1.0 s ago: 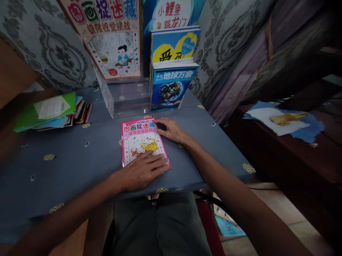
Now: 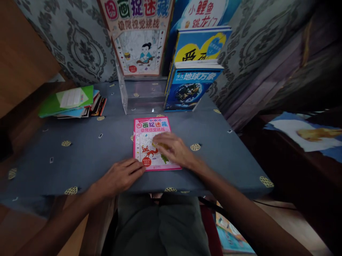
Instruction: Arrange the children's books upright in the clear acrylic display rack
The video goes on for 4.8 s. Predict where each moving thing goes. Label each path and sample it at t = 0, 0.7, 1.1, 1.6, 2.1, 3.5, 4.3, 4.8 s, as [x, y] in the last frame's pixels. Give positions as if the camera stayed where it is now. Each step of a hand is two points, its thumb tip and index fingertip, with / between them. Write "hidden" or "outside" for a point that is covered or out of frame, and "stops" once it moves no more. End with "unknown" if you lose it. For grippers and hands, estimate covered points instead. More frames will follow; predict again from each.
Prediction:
left hand: [139, 172]/[146, 170] [137, 174]/[145, 172] [138, 174]/[145, 172] [139, 172]/[145, 171] [137, 129]/[142, 125] [140, 130]/[145, 125] [143, 131]/[146, 125] [143, 130]/[141, 123]
right hand: [156, 147]/[150, 142] [147, 170]/[134, 163] [136, 160]/[129, 148] [134, 147]/[134, 129] [140, 137]/[140, 123] [159, 130]/[160, 120] [159, 149]/[159, 136] [161, 153]/[159, 139]

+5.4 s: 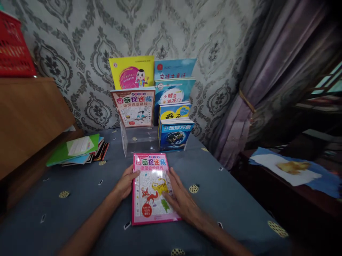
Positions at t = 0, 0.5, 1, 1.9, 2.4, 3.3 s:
pink children's picture book: [153, 187] [139, 162] [142, 162] [144, 162] stops
left hand: [143, 171]/[144, 165] [130, 160]/[130, 154] [140, 171]/[139, 161] [139, 174]/[142, 165] [140, 173]/[143, 165] [141, 169]/[142, 164]
right hand: [165, 192]/[164, 173] [156, 165]/[154, 162] [157, 168]/[155, 159] [159, 163]/[154, 157] [162, 161]/[157, 161] [161, 162]/[158, 166]

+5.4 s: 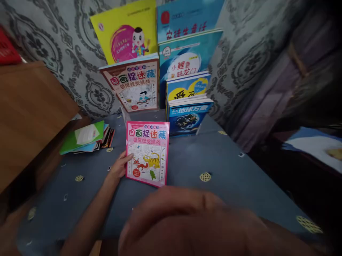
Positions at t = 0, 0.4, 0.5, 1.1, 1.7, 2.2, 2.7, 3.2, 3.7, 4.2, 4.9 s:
pink children's picture book: [147, 154] [148, 156] [147, 154] [146, 149] [146, 149] [146, 146] [145, 131] [145, 134] [144, 128] [140, 111] [136, 105]
left hand: [134, 155]/[135, 151] [133, 156]/[137, 151] [133, 156]/[136, 150] [132, 154]/[136, 149] [136, 158]/[138, 152] [138, 155]/[137, 146] [137, 142]/[134, 137] [136, 142]/[130, 136] [129, 134]/[128, 137] [120, 118]/[122, 120] [116, 110]/[116, 103]

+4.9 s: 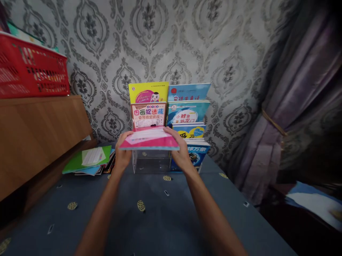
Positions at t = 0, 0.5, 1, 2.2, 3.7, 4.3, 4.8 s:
pink children's picture book: [150, 139] [150, 125] [151, 119] [150, 123] hidden [149, 124] [149, 125]
left hand: [133, 140]/[134, 134] [134, 127]/[134, 129] [135, 122]/[136, 124] [135, 122]/[135, 124] unknown
right hand: [165, 139]/[162, 128] [162, 130]/[164, 117] [162, 126]/[165, 113] [156, 134]/[158, 124] [149, 161]/[147, 148] [149, 175]/[142, 164] [149, 175]/[142, 165]

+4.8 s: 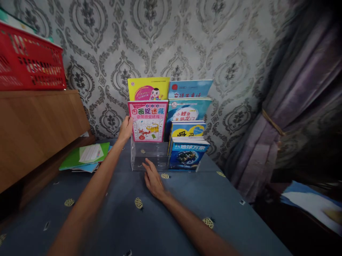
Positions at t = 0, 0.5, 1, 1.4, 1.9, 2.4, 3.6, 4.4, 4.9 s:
green book with white text panel: [86, 155] [86, 155] [86, 155] [84, 155] [88, 161] [97, 184] [124, 199] [163, 201] [173, 202]
left hand: [132, 116]/[134, 118] [129, 119]/[131, 120] [111, 152]/[103, 149] [105, 162]/[99, 154] [101, 170]/[102, 162] [109, 199]/[114, 188] [113, 191]/[116, 184] [147, 193]/[148, 184] [158, 195]/[158, 186]
right hand: [147, 173]/[141, 163] [147, 173]/[140, 163] [146, 173]/[140, 163] [146, 173]/[139, 164] [146, 173]/[139, 165] [146, 174]/[139, 165] [120, 202]/[119, 188] [157, 198]/[153, 185] [169, 200]/[163, 186]

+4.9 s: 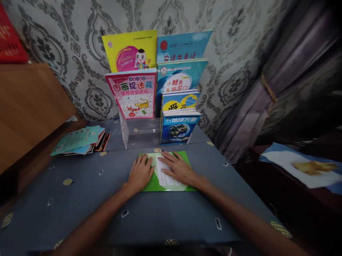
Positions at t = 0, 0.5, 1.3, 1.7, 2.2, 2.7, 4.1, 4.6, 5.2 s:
green book with white text panel: [166, 171] [185, 171] [187, 170] [187, 174] [187, 174] [187, 174] [187, 174] [187, 174] [193, 177]
left hand: [152, 167]/[152, 159] [166, 167]/[166, 161] [153, 163]/[157, 157] [153, 163]/[159, 158] [148, 159]/[155, 152] [147, 159]/[154, 152] [155, 163]/[159, 158] [189, 207]/[188, 186] [180, 190]/[180, 192]
right hand: [162, 170]/[157, 159] [181, 169]/[174, 159] [161, 171]/[158, 158] [183, 165]/[180, 155] [187, 163]/[184, 155] [158, 182]/[151, 174] [198, 173]/[193, 162] [213, 197]/[203, 181] [225, 203]/[218, 185]

